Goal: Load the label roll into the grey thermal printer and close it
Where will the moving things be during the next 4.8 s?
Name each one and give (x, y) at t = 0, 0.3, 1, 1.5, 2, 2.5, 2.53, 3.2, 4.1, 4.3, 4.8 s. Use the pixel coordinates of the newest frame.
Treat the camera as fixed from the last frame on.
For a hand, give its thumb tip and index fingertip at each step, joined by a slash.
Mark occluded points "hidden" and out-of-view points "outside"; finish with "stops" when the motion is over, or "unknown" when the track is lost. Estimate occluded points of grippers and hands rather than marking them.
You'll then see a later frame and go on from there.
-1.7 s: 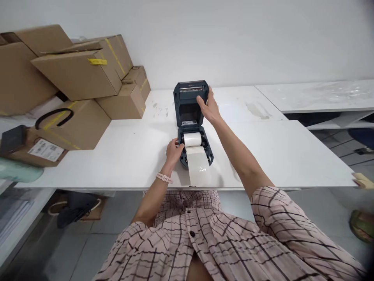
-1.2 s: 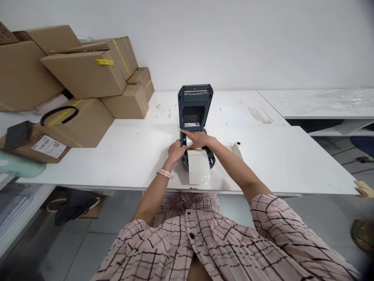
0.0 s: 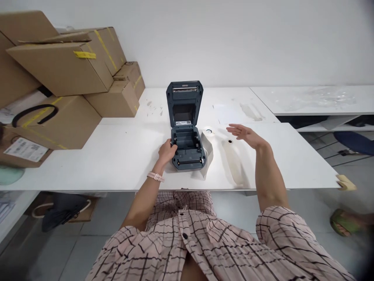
small white paper roll: (228, 145) (215, 145) (187, 146) stops
left hand: (174, 146)/(175, 142) (174, 146)/(175, 141) (176, 145)/(175, 140) (175, 146)/(175, 141) (179, 144)/(176, 136) stops

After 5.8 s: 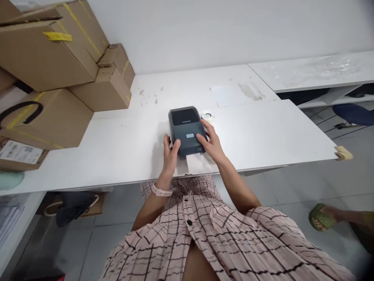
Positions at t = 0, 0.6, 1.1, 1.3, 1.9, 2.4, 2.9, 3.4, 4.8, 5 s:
grey thermal printer: (187, 131) (187, 131) (187, 131) (188, 132) (187, 130) (188, 125) (183, 114) stops
small white paper roll: (186, 133) (186, 133) (186, 133) (186, 133) (186, 133) (186, 133) (186, 133) (186, 134) (219, 132) (219, 132)
left hand: (177, 140)/(165, 133) (182, 140)/(175, 131) (185, 156)/(184, 162) (198, 158)/(196, 165) (172, 151)/(171, 147) (169, 131)/(165, 121) (179, 131)/(171, 123) (175, 134)/(170, 120) stops
right hand: (199, 133)/(200, 118) (197, 135)/(204, 124) (198, 135)/(203, 124) (198, 136)/(204, 125) (189, 146)/(188, 136) (211, 112)/(212, 98) (187, 109)/(182, 105) (188, 133)/(182, 133) (227, 126)/(222, 117) (217, 124)/(211, 112)

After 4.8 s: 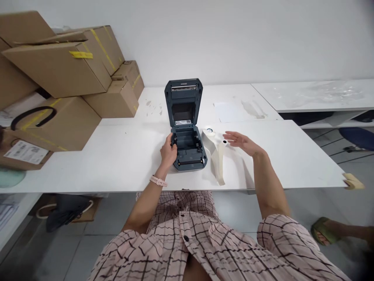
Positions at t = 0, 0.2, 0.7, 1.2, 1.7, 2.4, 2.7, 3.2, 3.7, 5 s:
grey thermal printer: (186, 128) (186, 128) (186, 127) (187, 127) (186, 128) (186, 127) (185, 127) (186, 130) (188, 143) (188, 145)
large white label roll: (209, 135) (209, 135) (209, 122) (187, 141) stops
left hand: (174, 145)/(172, 133) (174, 145)/(172, 132) (173, 145)/(172, 133) (173, 145)/(171, 133) (174, 145)/(173, 133) (177, 145)/(172, 136) (186, 161)/(172, 149) (186, 163)/(172, 148) (172, 156)/(165, 147) (183, 172)/(179, 175)
right hand: (228, 143)/(223, 133) (217, 140)/(213, 127) (208, 128)/(204, 115) (186, 149)/(180, 137) (186, 163)/(180, 152) (183, 173)/(179, 157) (199, 128)/(194, 117) (208, 89)/(196, 88) (200, 151)/(205, 137) (200, 154)/(204, 142)

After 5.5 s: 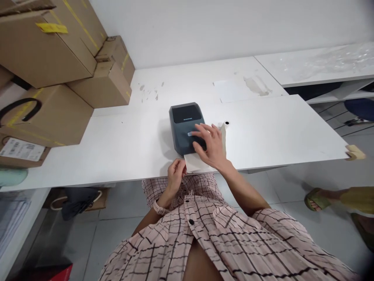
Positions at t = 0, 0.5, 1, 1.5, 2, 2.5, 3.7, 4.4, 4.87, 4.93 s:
grey thermal printer: (188, 129) (189, 130) (189, 123) (185, 111) stops
large white label roll: (186, 126) (186, 126) (186, 126) (186, 126) (186, 125) (199, 113) (210, 113) stops
small white paper roll: (226, 126) (226, 126) (226, 126) (226, 126) (226, 126) (226, 126) (228, 119) (184, 131) stops
left hand: (184, 159)/(184, 168) (177, 144)/(171, 135) (168, 129)/(166, 118) (178, 132)/(172, 122) (176, 132)/(175, 128) (174, 132)/(175, 128) (175, 132)/(175, 128) (176, 131)/(175, 127) stops
right hand: (195, 144)/(193, 125) (212, 135)/(214, 123) unknown

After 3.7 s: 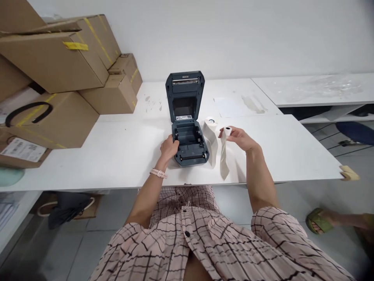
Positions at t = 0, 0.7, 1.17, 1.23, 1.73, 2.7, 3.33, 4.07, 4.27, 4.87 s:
grey thermal printer: (187, 123) (187, 122) (188, 122) (188, 122) (187, 121) hidden (189, 139) stops
small white paper roll: (227, 133) (185, 141) (187, 140) (187, 140) (187, 140) (187, 140) hidden hidden hidden hidden
right hand: (223, 138)/(219, 133) (187, 142)/(180, 138) (188, 151)/(183, 152) (187, 153)/(182, 152) (186, 158)/(180, 152) (207, 91)/(209, 74) (202, 132)/(197, 128) (201, 147)/(206, 138) stops

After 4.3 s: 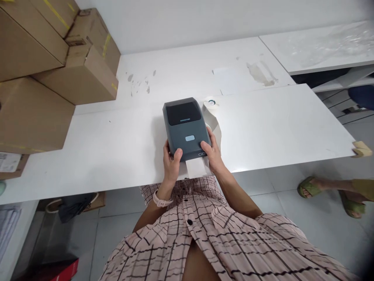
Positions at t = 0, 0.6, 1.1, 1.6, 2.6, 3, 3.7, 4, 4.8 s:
grey thermal printer: (186, 130) (185, 130) (184, 134) (187, 131) (181, 108) stops
large white label roll: (210, 108) (210, 108) (210, 108) (210, 108) (210, 108) (210, 108) (210, 108) (210, 108) (182, 121)
small white paper roll: hidden hidden hidden hidden (184, 130) (184, 135) (234, 125) (230, 127) (230, 127)
left hand: (179, 147)/(171, 137) (190, 166)/(189, 175) (177, 166)/(180, 173) (168, 147)/(162, 129) (171, 132)/(162, 114) stops
right hand: (200, 140)/(206, 126) (200, 140)/(205, 126) (189, 151)/(185, 134) (211, 142)/(213, 118) (184, 129)/(180, 131) (188, 136)/(177, 134) (231, 131)/(229, 121) (232, 114)/(230, 97) (188, 132)/(177, 116)

